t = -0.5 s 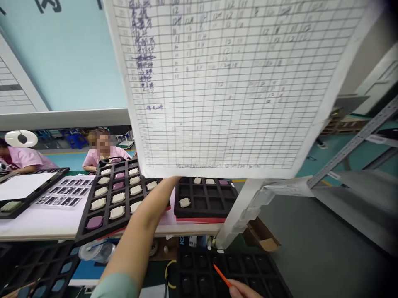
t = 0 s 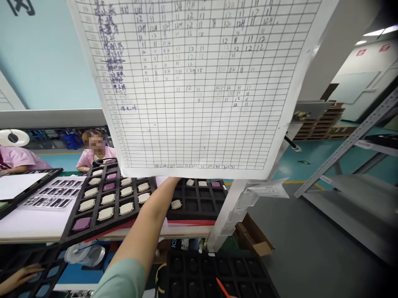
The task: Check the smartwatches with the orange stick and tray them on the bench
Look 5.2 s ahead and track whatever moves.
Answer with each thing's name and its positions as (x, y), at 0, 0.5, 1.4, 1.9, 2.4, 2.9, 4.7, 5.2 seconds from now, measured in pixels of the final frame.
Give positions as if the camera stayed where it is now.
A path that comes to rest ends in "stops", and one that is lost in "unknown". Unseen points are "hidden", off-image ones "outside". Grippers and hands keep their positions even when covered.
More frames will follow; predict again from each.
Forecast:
orange stick: hidden (223, 293) outside outside outside outside hidden hidden
white smartwatch: hidden hidden (125, 293) (115, 282) (117, 291) (119, 292) hidden hidden

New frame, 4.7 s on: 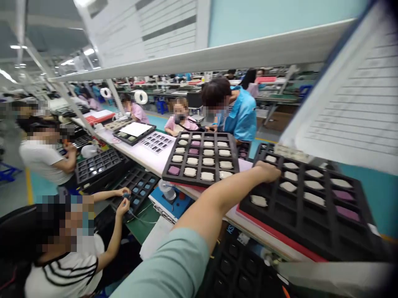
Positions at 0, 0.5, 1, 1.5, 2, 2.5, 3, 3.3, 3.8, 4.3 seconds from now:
orange stick: hidden hidden (233, 262) (210, 252) (211, 254) (213, 253) (209, 257) (208, 258) (210, 259) (212, 259)
black smartwatch: hidden hidden (198, 220) (190, 228) (189, 224) (194, 224) (193, 223) (192, 225) (191, 226) (193, 228)

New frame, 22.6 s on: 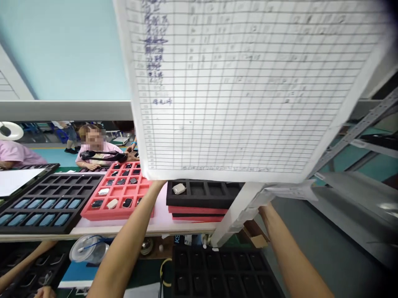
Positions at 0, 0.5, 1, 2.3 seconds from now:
orange stick: hidden (332, 275) hidden (175, 288)
white smartwatch: hidden hidden (163, 243) (143, 272)

